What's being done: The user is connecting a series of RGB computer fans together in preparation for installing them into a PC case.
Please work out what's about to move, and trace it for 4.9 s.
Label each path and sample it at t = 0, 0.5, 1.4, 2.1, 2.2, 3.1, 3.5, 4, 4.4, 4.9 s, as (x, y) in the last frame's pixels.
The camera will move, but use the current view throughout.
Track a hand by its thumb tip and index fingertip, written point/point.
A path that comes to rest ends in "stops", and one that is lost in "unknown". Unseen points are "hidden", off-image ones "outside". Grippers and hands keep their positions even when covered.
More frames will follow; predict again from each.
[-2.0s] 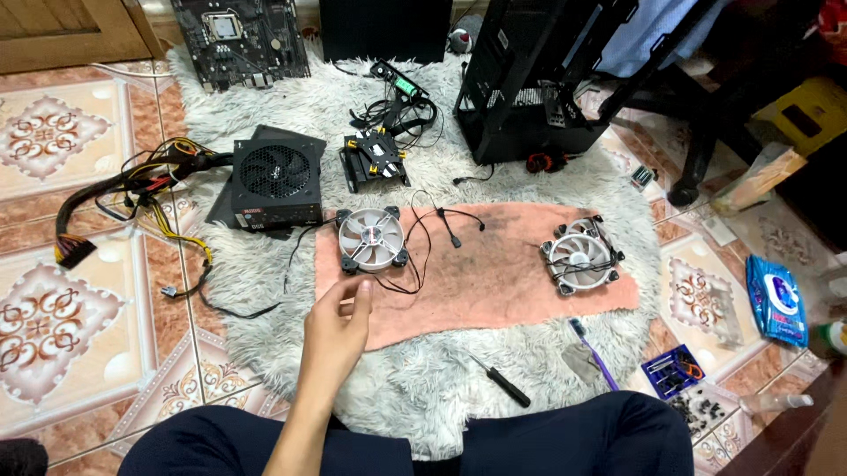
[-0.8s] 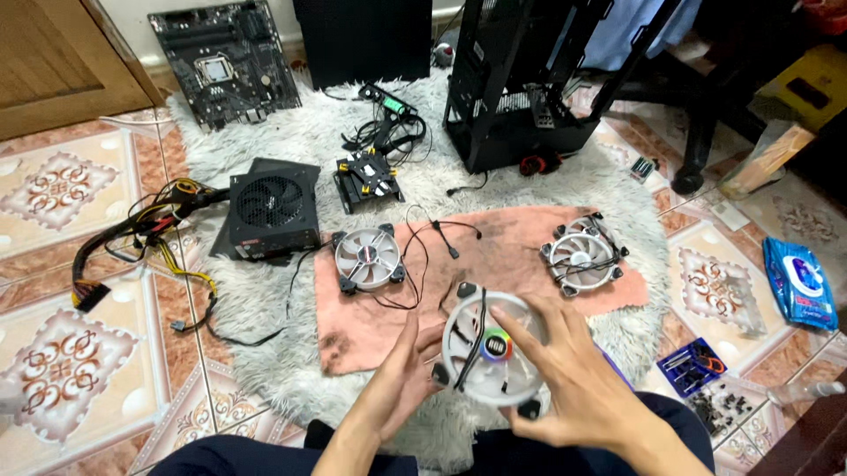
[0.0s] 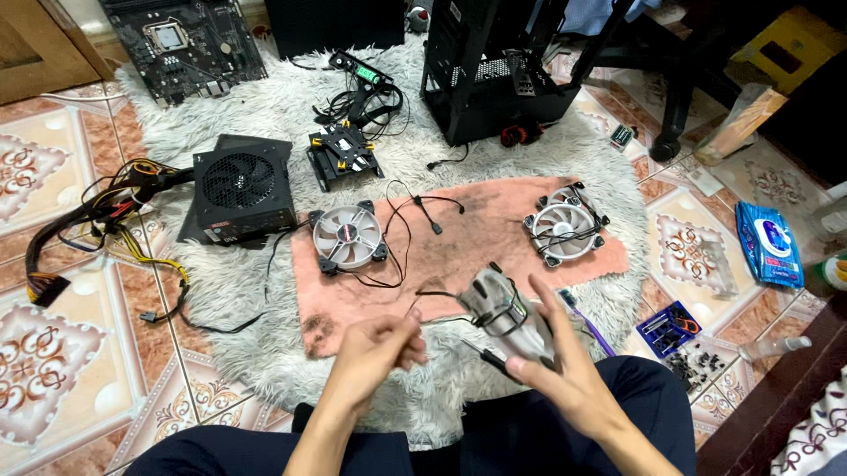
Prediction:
white fan with RGB label: (510, 321) (484, 347) (481, 356) (480, 354) (481, 355) (502, 341) (520, 358) (528, 356) (525, 361) (521, 383)
left hand: (416, 314)/(422, 335) (442, 326)/(434, 294) (456, 341)/(460, 360) (470, 351)/(463, 337) (463, 349)/(461, 340) (489, 371)/(490, 372) (479, 381)/(462, 363) (479, 365)/(476, 369) (476, 399)/(470, 392) (332, 345)/(343, 348)
right hand: (509, 364)/(532, 282) (508, 364)/(474, 343) (500, 372)/(477, 331) (502, 362)/(469, 353) (504, 363)/(470, 350) (501, 357)/(527, 321) (491, 399)/(531, 323) (507, 410)/(548, 317) (507, 420)/(539, 332) (540, 444)/(527, 367)

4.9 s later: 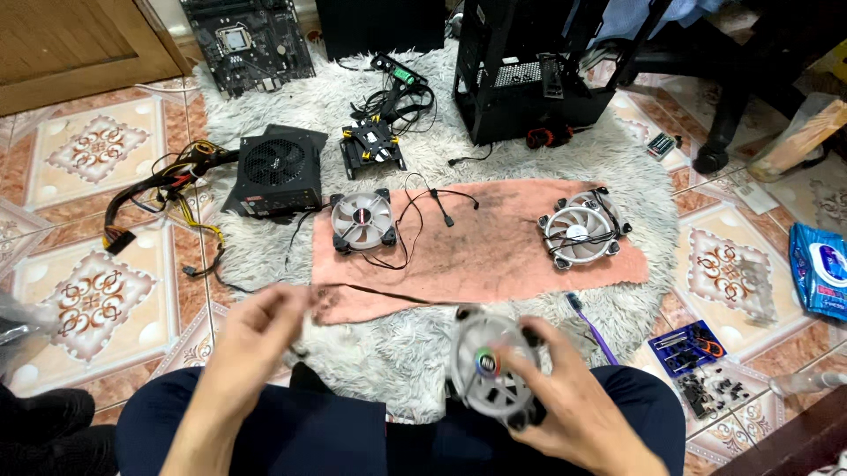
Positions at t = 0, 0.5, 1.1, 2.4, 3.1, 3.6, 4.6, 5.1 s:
white fan with RGB label: (492, 365) (555, 326) (515, 241) (452, 300) (451, 298) (449, 294) (444, 345) (444, 350)
left hand: (314, 298)/(326, 304) (241, 307)/(224, 343) (306, 359)/(311, 388) (441, 346)/(439, 330) (442, 344)/(439, 330) (424, 343)/(416, 310) (380, 346)/(404, 324) (379, 343)/(402, 322)
right hand: (505, 427)/(497, 348) (545, 383)/(580, 302) (494, 280)/(526, 217) (478, 346)/(491, 303) (474, 351)/(478, 301) (512, 332)/(516, 298) (470, 416)/(492, 326) (483, 394)/(529, 394)

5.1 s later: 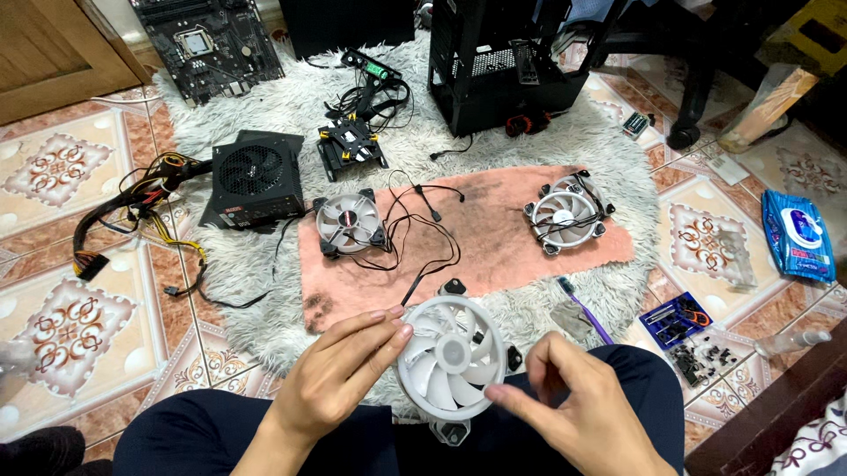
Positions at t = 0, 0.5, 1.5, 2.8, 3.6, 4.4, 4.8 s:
white fan with RGB label: (451, 357) (448, 361) (458, 374) (477, 341) (595, 154) (513, 181) (453, 193)
left hand: (385, 357)/(406, 332) (390, 360)/(410, 338) (394, 366)/(416, 344) (444, 385)/(426, 347) unknown
right hand: (492, 394)/(537, 389) (475, 422)/(531, 285) (476, 404)/(491, 373) (517, 393)/(524, 343) (609, 177)/(595, 165) (541, 188)/(516, 196) (482, 184)/(463, 198)

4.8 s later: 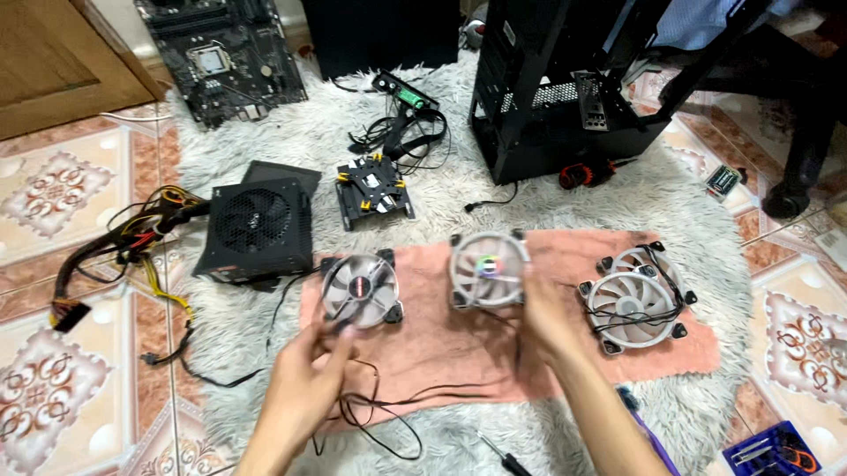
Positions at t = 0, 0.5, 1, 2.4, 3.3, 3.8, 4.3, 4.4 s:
white fan with RGB label: (488, 270) (448, 271) (447, 271) (466, 266) (509, 272) stops
white fan with red-black label: (360, 290) (360, 290) (358, 289) (196, 259) (149, 255) (151, 265) (62, 310) (89, 307)
white fan with RGB label: hidden hidden hidden (359, 290) (394, 274) (438, 282) stops
left hand: (354, 327)/(356, 326) (312, 355)/(327, 384) (321, 329)/(305, 313) (172, 295)/(191, 298) (136, 287)/(167, 299) (143, 309)/(165, 314) (12, 362)/(54, 387) (51, 348)/(70, 388)
right hand: (527, 263)/(499, 273) (469, 296)/(486, 273) (404, 325)/(414, 315) (421, 278)/(482, 243) (345, 291)/(410, 247) (330, 323)/(327, 292) (358, 361)/(351, 336) (376, 379)/(382, 330)

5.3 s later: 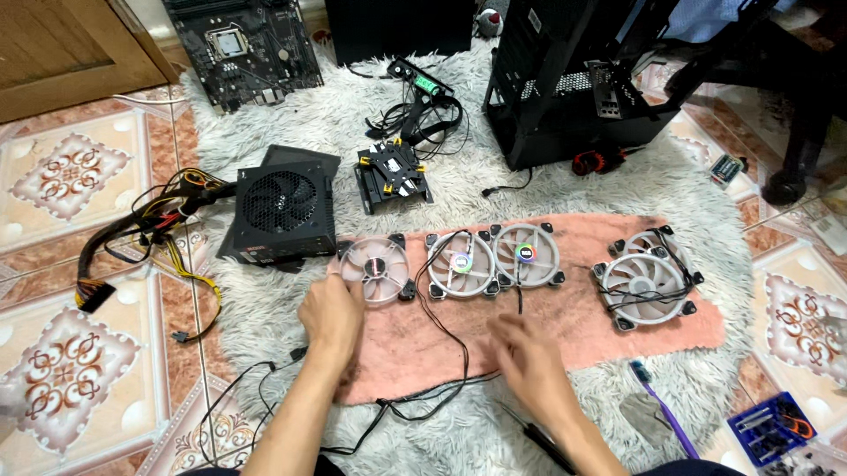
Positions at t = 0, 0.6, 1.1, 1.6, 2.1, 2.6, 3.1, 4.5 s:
white fan with RGB label: (527, 254) (527, 254) (527, 254) (510, 247) stops
white fan with RGB label: (462, 263) (454, 261) (447, 258) stops
white fan with RGB label: (643, 287) (643, 287) (643, 287) (643, 287) (648, 282) (534, 418) (515, 466) (522, 451)
left hand: (351, 276)/(342, 283) (342, 280)/(345, 284) (345, 280)/(344, 283) (357, 286)/(347, 300) (407, 298)/(397, 274) outside/(547, 398) outside/(569, 442) outside/(552, 416)
right hand: (486, 345)/(483, 321) (427, 290)/(467, 242) (465, 277)/(483, 241) (496, 269)/(536, 223) (619, 307)/(704, 255) outside/(612, 405) outside/(557, 456) outside/(571, 472)

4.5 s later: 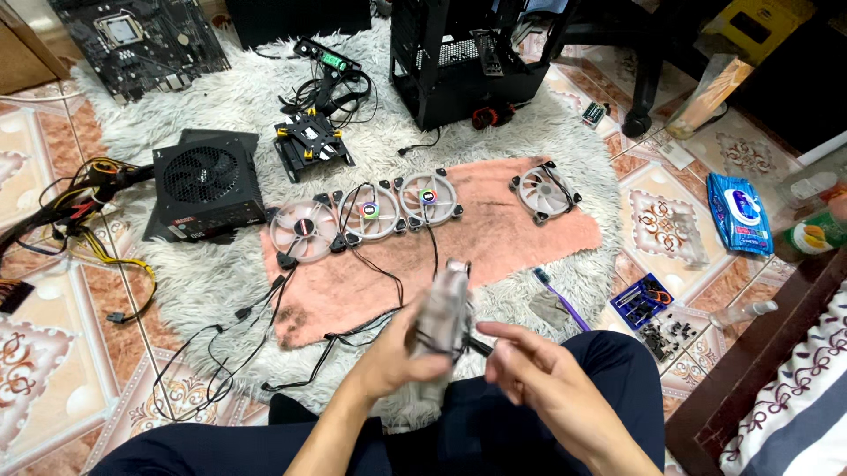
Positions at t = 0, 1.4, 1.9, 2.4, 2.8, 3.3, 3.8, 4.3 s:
white fan with RGB label: (442, 328) (526, 219) (532, 221) (558, 228) (495, 299) (457, 310) (445, 316) (461, 312)
left hand: (450, 366)/(455, 287) (346, 262)/(343, 246) (357, 281)/(347, 269) (369, 306)/(355, 288) (424, 283)/(434, 272) (428, 301)/(434, 313) (422, 303)/(426, 312) (450, 307)/(449, 313)
right hand: (499, 347)/(476, 327) (544, 196)/(547, 210) (547, 200)/(553, 215) (568, 208)/(565, 219) (495, 257)/(483, 261) (473, 323)/(487, 257) (480, 343)/(475, 336) (450, 370)/(444, 363)

